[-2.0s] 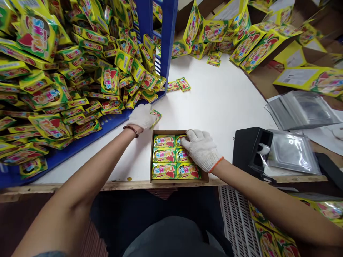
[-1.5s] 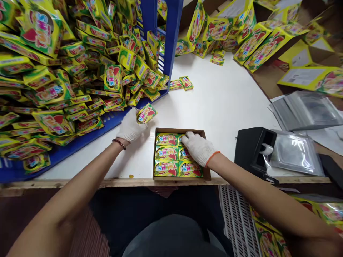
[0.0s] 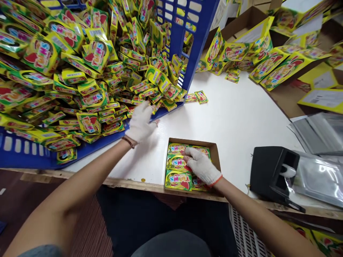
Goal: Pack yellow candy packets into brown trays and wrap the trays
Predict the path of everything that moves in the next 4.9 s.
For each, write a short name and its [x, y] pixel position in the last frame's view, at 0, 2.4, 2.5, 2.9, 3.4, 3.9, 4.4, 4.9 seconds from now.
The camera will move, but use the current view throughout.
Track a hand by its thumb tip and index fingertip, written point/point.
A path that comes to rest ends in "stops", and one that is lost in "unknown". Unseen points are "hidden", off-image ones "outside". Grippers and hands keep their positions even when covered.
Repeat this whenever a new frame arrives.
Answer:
yellow candy packet: hidden [191, 126] [199, 134] [199, 166] [197, 182] [202, 182] stops
yellow candy packet: hidden hidden hidden hidden [172, 120] [202, 160] [198, 164] [202, 163]
left hand: [159, 123]/[155, 109] [186, 132]/[187, 131] [193, 142]/[192, 145] [152, 110]/[150, 101] [166, 116]/[160, 108] [171, 127]/[170, 121] [144, 115]/[142, 108] [154, 127]/[146, 123]
right hand: [186, 157]/[183, 158] [199, 139]/[196, 129] unknown

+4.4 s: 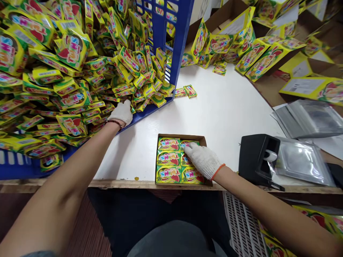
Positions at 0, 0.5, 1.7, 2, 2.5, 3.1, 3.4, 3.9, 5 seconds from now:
yellow candy packet: hidden [142, 140] [187, 143] [186, 144] [186, 143] [187, 143] [191, 145] hidden [191, 145]
yellow candy packet: [190, 91] [190, 91] [190, 91] [190, 91] [190, 91] [190, 91] [190, 91] [190, 91] [195, 117]
yellow candy packet: [180, 93] [180, 93] [180, 93] [180, 93] [180, 93] [180, 93] [180, 93] [180, 93] [187, 130]
left hand: [132, 115]/[129, 107] [143, 126]/[134, 122] [181, 157]/[182, 154] [179, 152]/[178, 153] [177, 157]/[176, 154] [176, 157]/[174, 156] [178, 158]/[176, 155] [199, 174]/[202, 149] [204, 174]/[200, 160]
right hand: [193, 154]/[187, 152] [179, 146]/[175, 146] [193, 149]/[191, 143] [194, 147]/[190, 142] [192, 151]/[190, 141] [191, 145]/[187, 139] [192, 151]/[185, 151] [195, 105]/[192, 101] [193, 126]/[190, 117]

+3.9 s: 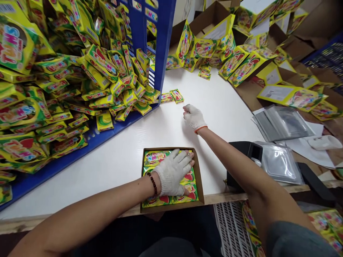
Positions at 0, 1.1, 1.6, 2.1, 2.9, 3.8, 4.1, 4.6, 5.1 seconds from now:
yellow candy packet: [177, 96] [184, 126] [204, 125] [155, 207] [155, 211] stops
yellow candy packet: [166, 98] [176, 140] [169, 143] [152, 151] [164, 180] [151, 200] stops
yellow candy packet: hidden hidden [106, 124] [106, 124] [106, 124] [154, 155] [156, 162] [151, 163] [153, 171]
yellow candy packet: hidden hidden hidden hidden hidden hidden [76, 151] [86, 151] [129, 166]
left hand: [191, 194]/[193, 163] [197, 198]/[191, 179] [184, 143]/[181, 130] [160, 157]/[157, 144] [166, 174]/[172, 167] [145, 169]/[153, 164] [92, 153]/[87, 148] [98, 154]/[85, 152] [141, 172]/[127, 157]
right hand: [184, 114]/[181, 109] [182, 136]/[179, 126] [202, 136]/[202, 126] [167, 201]/[160, 203] [168, 174]/[165, 154] [155, 158]/[147, 153] [162, 158]/[158, 158] [159, 166]/[150, 162] [163, 179]/[170, 151]

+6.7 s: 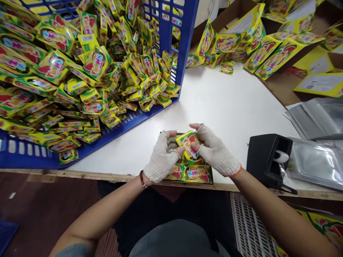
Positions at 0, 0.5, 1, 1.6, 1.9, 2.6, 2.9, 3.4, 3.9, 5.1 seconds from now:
yellow candy packet: [189, 143] [191, 158] [192, 160] [195, 153] stops
yellow candy packet: [111, 121] [111, 121] [116, 126] [193, 136] [194, 139] [194, 141] stops
yellow candy packet: hidden hidden hidden hidden [148, 124] [148, 124] [149, 124] [151, 124] [176, 140] [166, 171]
yellow candy packet: hidden hidden hidden hidden [158, 128] [158, 128] [158, 128] [158, 128] [158, 128] [145, 129]
left hand: [189, 149]/[179, 137] [172, 139]/[170, 134] [119, 127]/[118, 126] [177, 141]/[186, 133] [181, 147]/[182, 135] [197, 170]/[193, 147] [162, 128]/[164, 120] [150, 121]/[150, 127] [171, 141]/[170, 138] [146, 126]/[150, 127]
right hand: [190, 143]/[188, 129] [201, 155]/[191, 150] [199, 155]/[196, 155] [195, 129]/[190, 129] [199, 133]/[193, 136] [194, 145]/[193, 131] [192, 153]/[194, 140] [190, 154]/[192, 144] [177, 153]/[176, 145] [170, 183]/[163, 169]

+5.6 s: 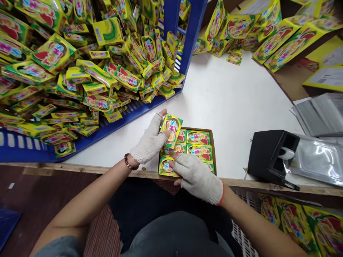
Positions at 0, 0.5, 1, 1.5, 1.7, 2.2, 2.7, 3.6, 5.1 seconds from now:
yellow candy packet: [169, 166] [173, 169] [173, 169] [173, 169] [173, 169] [173, 169] [178, 168] [174, 166] [174, 166]
yellow candy packet: [171, 131] [175, 151] [169, 153] [174, 148] stops
yellow candy packet: hidden hidden [100, 103] [170, 131] [175, 128] [173, 133] stops
yellow candy packet: hidden hidden hidden [152, 115] [152, 115] [152, 115] [152, 115] [157, 109] [204, 170]
left hand: [170, 131]/[166, 113] [147, 128]/[146, 119] [106, 109]/[101, 99] [161, 131]/[158, 126] [161, 129]/[168, 123] [170, 150]/[173, 134] [173, 162]/[172, 164] [165, 119]/[155, 104] [196, 157]/[191, 154]
right hand: [174, 181]/[168, 168] [179, 143]/[172, 144] [166, 165]/[164, 152] [182, 135]/[179, 116] [178, 134]/[176, 124] [181, 140]/[174, 134] [177, 140]/[175, 146] [179, 140]/[188, 116] [211, 140]/[203, 127]

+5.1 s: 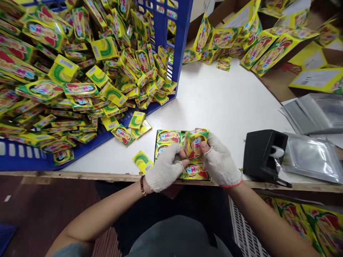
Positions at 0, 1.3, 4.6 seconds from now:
yellow candy packet: [196, 143] [190, 154] [190, 154]
yellow candy packet: [143, 162] [186, 130] [197, 133]
clear plastic wrapper: [317, 113] [317, 113] outside
left hand: [187, 158]/[182, 155] [177, 134]/[176, 124] [205, 160]/[207, 139]
right hand: [200, 142]/[194, 130] [186, 139]/[179, 121] [336, 121]/[338, 125]

